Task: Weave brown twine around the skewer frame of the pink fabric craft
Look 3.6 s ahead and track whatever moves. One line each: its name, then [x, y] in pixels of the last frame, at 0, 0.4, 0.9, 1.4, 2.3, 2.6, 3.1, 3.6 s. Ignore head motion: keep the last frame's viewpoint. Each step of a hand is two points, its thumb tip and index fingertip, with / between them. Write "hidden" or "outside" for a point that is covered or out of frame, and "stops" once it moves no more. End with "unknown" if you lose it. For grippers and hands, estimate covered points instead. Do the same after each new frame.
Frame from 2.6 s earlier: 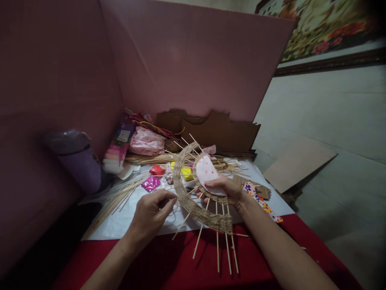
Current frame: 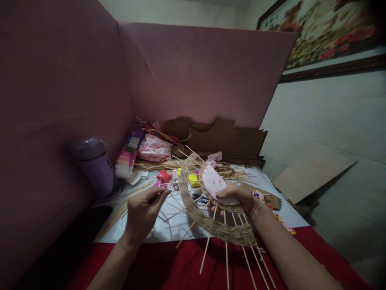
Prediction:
skewer fan craft with pink fabric center: [207, 193] [205, 196] [207, 195] [214, 188] [209, 195] [207, 199] [204, 202] [204, 202]
brown twine strand: [163, 206] [173, 215] [157, 213] [154, 196] [158, 195] [150, 201] [147, 205] [160, 196]
left hand: [169, 193]/[168, 191] [180, 198]/[180, 199] [172, 185]/[172, 186] [176, 168]/[175, 167] [174, 175]/[170, 177] [170, 175]/[161, 184] [168, 179]/[163, 187] [172, 179]/[170, 185]
right hand: [219, 197]/[207, 186] [216, 199]/[205, 187] [219, 198]/[207, 186] [230, 192]/[213, 183] [225, 201]/[206, 186] [224, 206]/[204, 189] [220, 208]/[203, 197] [219, 208]/[202, 197]

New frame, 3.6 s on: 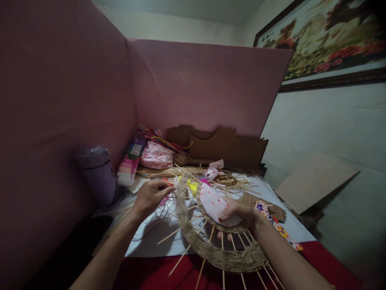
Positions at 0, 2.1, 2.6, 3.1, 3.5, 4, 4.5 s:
skewer fan craft with pink fabric center: [207, 213] hidden [206, 220] [205, 220] [203, 221] stops
brown twine strand: [163, 206] [152, 211] [152, 211] [152, 207] [143, 206] [150, 191] [156, 193]
left hand: [175, 188]/[172, 194] [174, 182]/[169, 187] [175, 182]/[170, 187] [172, 186]/[171, 189] [169, 175]/[162, 180] [167, 175]/[159, 179] [180, 175]/[173, 176]

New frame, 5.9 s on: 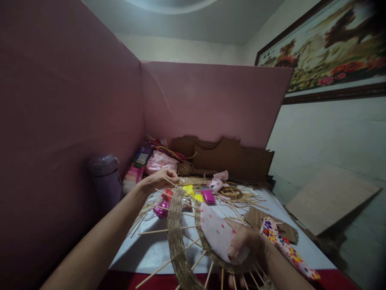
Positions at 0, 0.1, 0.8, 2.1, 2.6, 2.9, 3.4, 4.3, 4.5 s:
skewer fan craft with pink fabric center: [205, 240] [205, 240] [207, 234] [206, 230] [206, 231] [207, 231] [209, 229] stops
brown twine strand: [162, 198] [162, 198] [164, 198] [164, 207] [154, 217] [155, 219] [151, 216] [151, 220] [151, 220]
left hand: [181, 182]/[175, 184] [181, 182]/[175, 183] [181, 184]/[175, 187] [176, 183]/[178, 186] [179, 183]/[182, 185] [177, 182]/[179, 186] [176, 185]/[178, 188] [172, 184]/[179, 190] [173, 187]/[173, 200]
right hand: [233, 257]/[211, 241] [233, 255]/[211, 240] [232, 248]/[206, 225] [226, 243]/[203, 222] [225, 244]/[204, 221] [227, 241]/[204, 218] [230, 240]/[207, 217] [231, 240]/[206, 211] [231, 240]/[205, 211]

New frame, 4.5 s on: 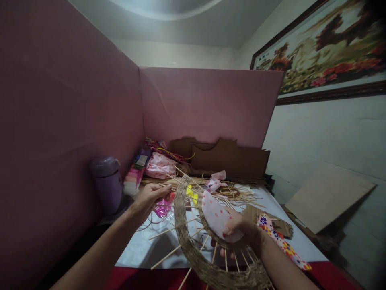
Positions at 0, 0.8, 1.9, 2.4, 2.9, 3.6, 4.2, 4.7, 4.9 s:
skewer fan craft with pink fabric center: [207, 226] [207, 225] [209, 223] [209, 222] [211, 222] [213, 219] stops
brown twine strand: [151, 217] [164, 216] [171, 223] [170, 228] [160, 232] [162, 231] [163, 238] [172, 227] [174, 223]
left hand: [172, 186]/[171, 198] [173, 196]/[175, 200] [172, 210]/[177, 208] [172, 213]/[179, 210] [172, 211]/[177, 204] [180, 206]/[181, 204] [172, 224]/[179, 218] [165, 225]/[173, 220] [168, 226]/[176, 223]
right hand: [226, 235]/[203, 209] [225, 234]/[204, 212] [226, 230]/[207, 209] [226, 228]/[207, 210] [230, 231]/[206, 213] [226, 224]/[206, 206] [228, 224]/[211, 204] [226, 226]/[209, 206] [225, 225]/[210, 208]

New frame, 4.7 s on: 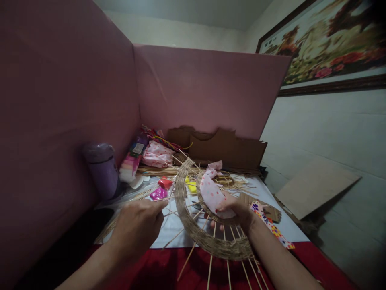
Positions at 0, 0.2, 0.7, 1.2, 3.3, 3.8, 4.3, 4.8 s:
brown twine strand: [166, 211] [169, 208] [171, 209] [171, 210] hidden [165, 217] stops
left hand: [159, 209]/[168, 205] [162, 210]/[171, 208] [166, 213]/[173, 210] [163, 216]/[172, 212] unknown
right hand: [219, 211]/[204, 193] [218, 210]/[204, 194] [217, 210]/[204, 194] [217, 210]/[202, 193] [222, 207]/[207, 192] [218, 203]/[207, 189] [214, 205]/[205, 189] [215, 205]/[205, 191]

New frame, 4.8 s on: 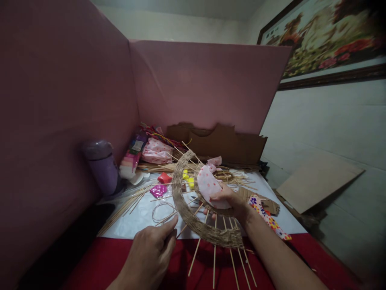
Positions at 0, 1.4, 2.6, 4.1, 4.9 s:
skewer fan craft with pink fabric center: [201, 196] [205, 191] [203, 188] stops
brown twine strand: [164, 213] [157, 219] [159, 231] [160, 240] [165, 226]
left hand: [173, 230]/[181, 221] [176, 243]/[185, 217] [184, 247]/[185, 226] [191, 257]/[193, 227] [193, 254]/[198, 225]
right hand: [212, 199]/[203, 186] [214, 191]/[206, 181] [210, 187]/[207, 181] stops

